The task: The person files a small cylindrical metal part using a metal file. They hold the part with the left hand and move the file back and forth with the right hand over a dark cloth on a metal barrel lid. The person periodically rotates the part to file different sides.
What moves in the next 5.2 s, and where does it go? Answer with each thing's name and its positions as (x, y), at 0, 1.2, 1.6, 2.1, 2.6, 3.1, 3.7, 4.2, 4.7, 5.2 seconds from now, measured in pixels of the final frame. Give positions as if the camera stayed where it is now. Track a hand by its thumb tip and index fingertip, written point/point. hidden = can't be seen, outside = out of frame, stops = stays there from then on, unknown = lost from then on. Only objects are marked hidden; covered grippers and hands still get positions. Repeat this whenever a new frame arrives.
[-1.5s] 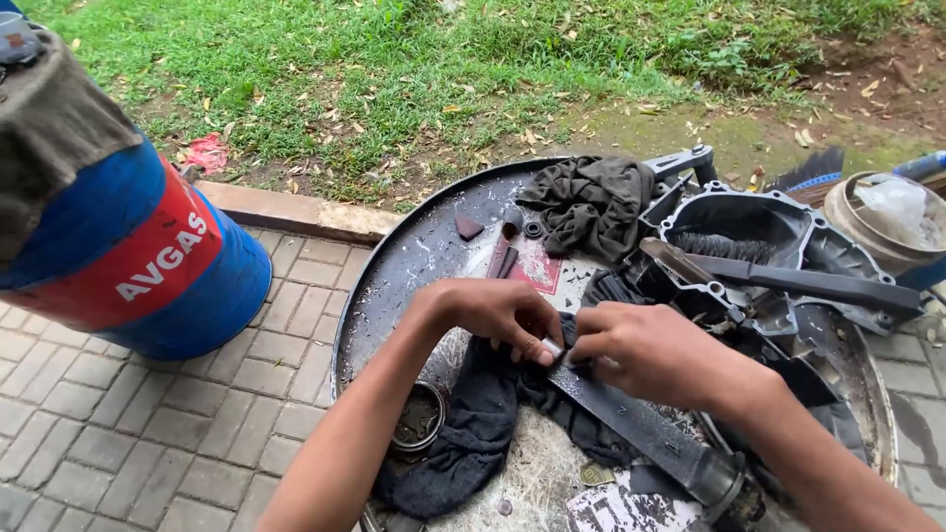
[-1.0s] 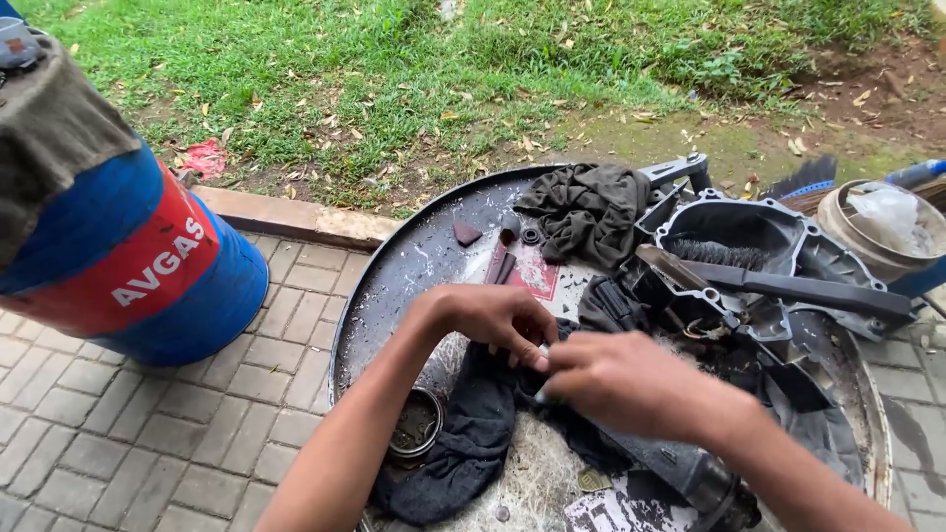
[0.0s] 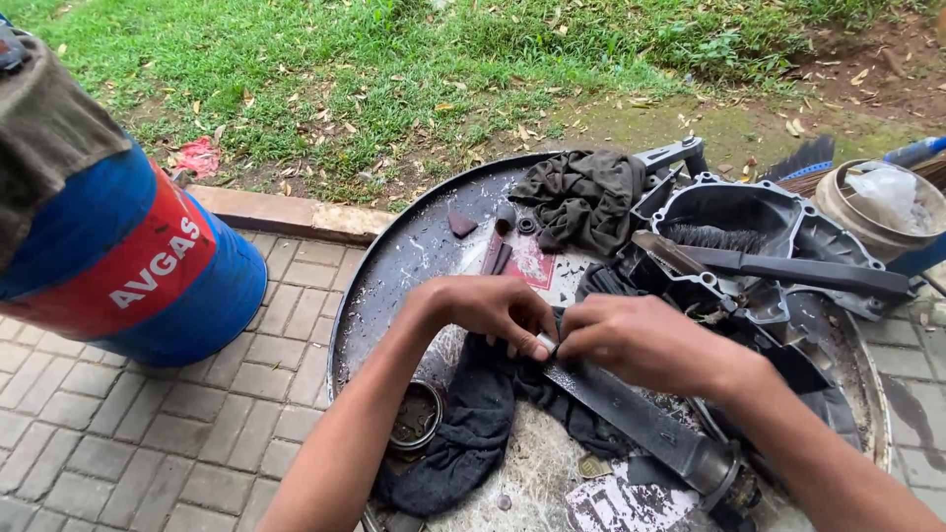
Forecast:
folded dark gray sandpaper: (569, 359) (548, 380) (569, 358) (546, 386) (574, 352) (556, 379) (577, 357) (577, 354) (576, 358) (565, 365)
right hand: (585, 349)/(572, 361) (569, 364)/(545, 382) (584, 351)/(562, 359) (566, 373)/(544, 389) (594, 346)/(570, 351) (573, 368)/(555, 388) (584, 358)/(559, 363) (585, 349)/(563, 362) (580, 353)/(560, 367) (579, 359)/(564, 371)

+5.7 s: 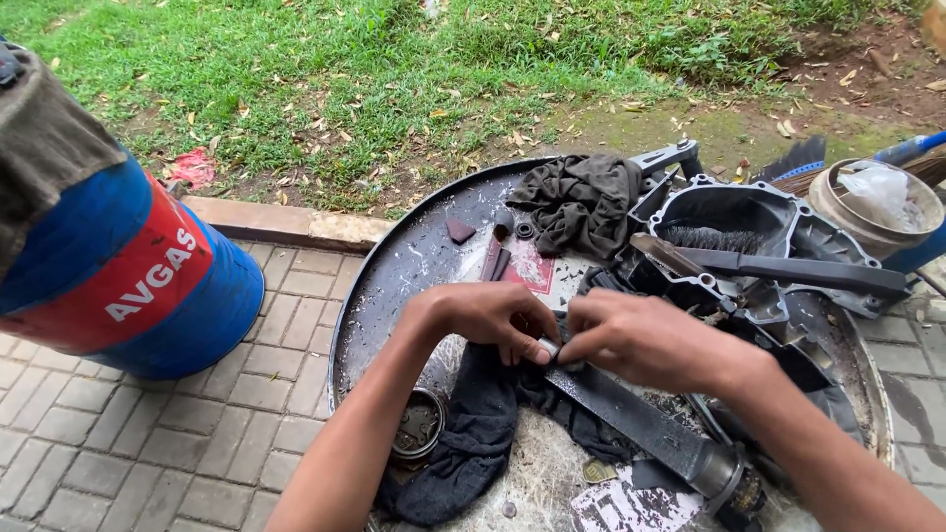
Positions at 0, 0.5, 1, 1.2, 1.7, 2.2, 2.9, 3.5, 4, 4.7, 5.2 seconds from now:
folded dark gray sandpaper: (572, 365) (559, 382) (572, 365) (571, 366) (577, 352) (570, 390) (559, 410) (562, 386) (568, 361) (567, 359) (565, 392)
right hand: (589, 356)/(565, 368) (580, 368)/(548, 386) (586, 359)/(562, 368) (586, 362)/(562, 374) (593, 350)/(570, 356) (602, 383)/(570, 392) (585, 404)/(560, 412) (574, 394)/(554, 389) (592, 354)/(573, 367) (581, 361)/(567, 357) (576, 387)/(557, 390)

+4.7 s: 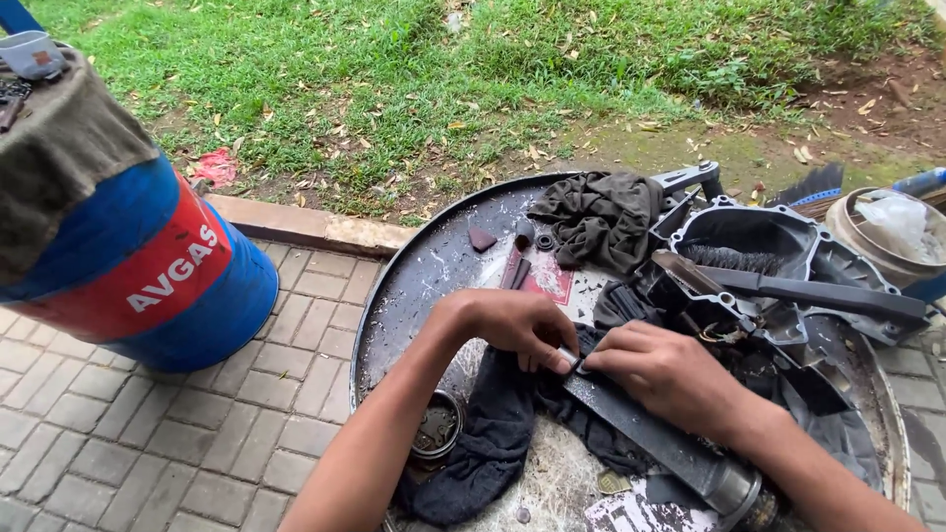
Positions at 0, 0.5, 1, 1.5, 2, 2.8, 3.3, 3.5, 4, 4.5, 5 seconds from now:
folded dark gray sandpaper: (587, 368) (583, 401) (595, 360) (586, 431) (598, 383) (576, 400) (579, 397) (576, 399) (577, 391) (588, 385) (619, 376)
right hand: (601, 370)/(586, 367) (595, 396)/(575, 398) (607, 362)/(590, 354) (594, 426)/(586, 434) (612, 381)/(591, 379) (602, 407)/(568, 410) (599, 410)/(576, 399) (595, 408)/(572, 402) (595, 404)/(574, 392) (597, 400)/(576, 383) (623, 385)/(601, 362)

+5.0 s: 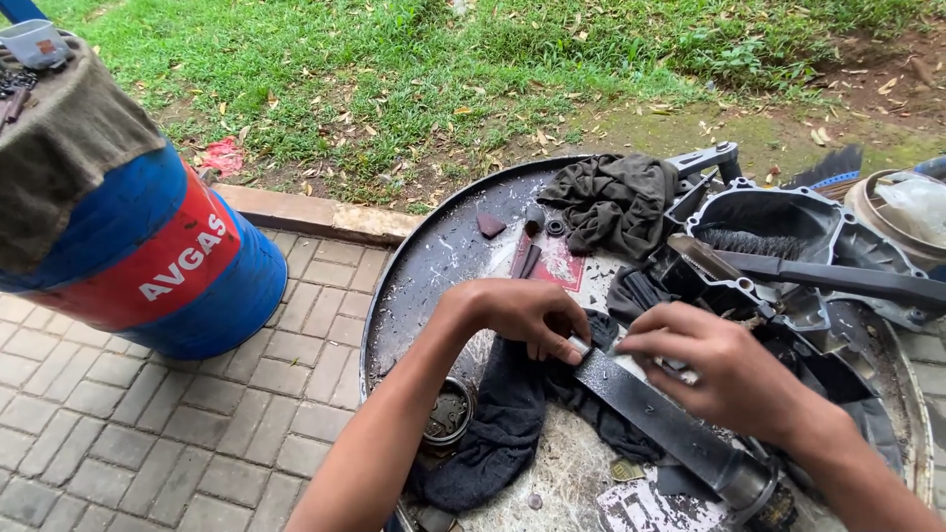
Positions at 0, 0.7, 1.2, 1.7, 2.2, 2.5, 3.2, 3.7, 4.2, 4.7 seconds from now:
folded dark gray sandpaper: (633, 364) (628, 369) (624, 350) (616, 355) (648, 364) (654, 384) (631, 350) (625, 356) (649, 378) (629, 373)
right hand: (637, 373)/(614, 349) (622, 397)/(593, 375) (615, 389)/(593, 369) (631, 370)/(609, 341) (628, 374)/(637, 374) (631, 381)/(611, 345) (608, 367)/(588, 344) (605, 364)/(601, 351) (619, 368)/(624, 358) (601, 363)/(612, 352)

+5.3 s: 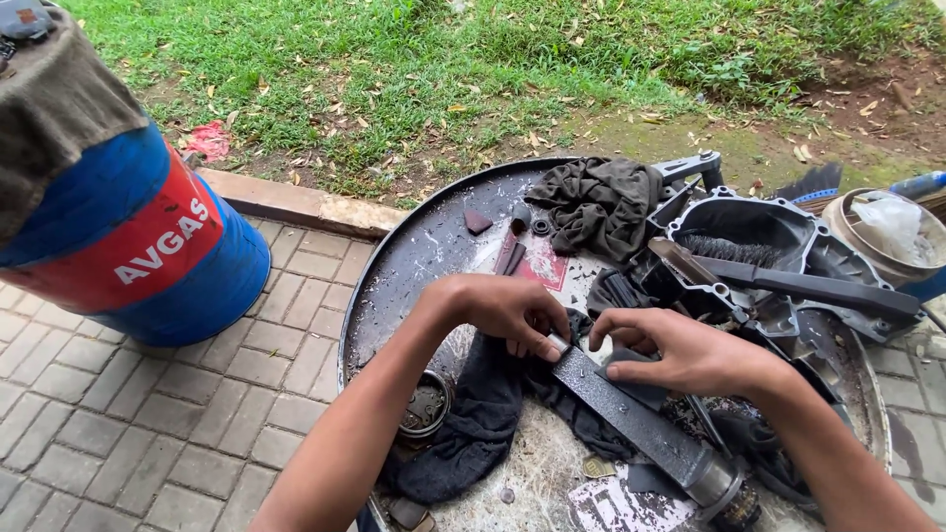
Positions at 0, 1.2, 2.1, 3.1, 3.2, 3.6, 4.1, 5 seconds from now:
folded dark gray sandpaper: (633, 374) (605, 370) (619, 362) (603, 346) (602, 344) (616, 350) (602, 333) (613, 350)
left hand: (561, 354)/(569, 335) (559, 361)/(568, 340) (551, 363)/(566, 340) stops
right hand: (600, 365)/(583, 351) (581, 349)/(573, 359) (590, 342)/(576, 332) (577, 359)/(586, 361) (581, 354)/(584, 361) (592, 355)/(597, 362) (587, 350)/(572, 333) (587, 367)/(584, 354)

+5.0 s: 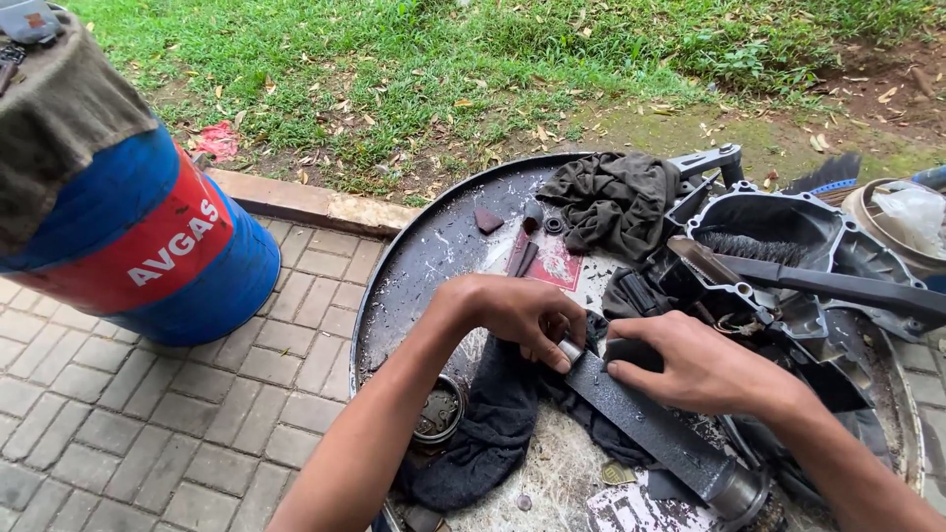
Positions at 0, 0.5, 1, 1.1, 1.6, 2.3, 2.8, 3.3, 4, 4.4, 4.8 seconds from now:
right hand: (606, 370)/(602, 356) (603, 363)/(605, 371) (595, 348)/(593, 357) (602, 349)/(600, 357) (609, 340)/(606, 349) (601, 349)/(602, 355) (581, 351)/(583, 358) (607, 349)/(609, 354) (608, 372)/(600, 347) (605, 361)/(597, 350) (595, 363)/(590, 353)

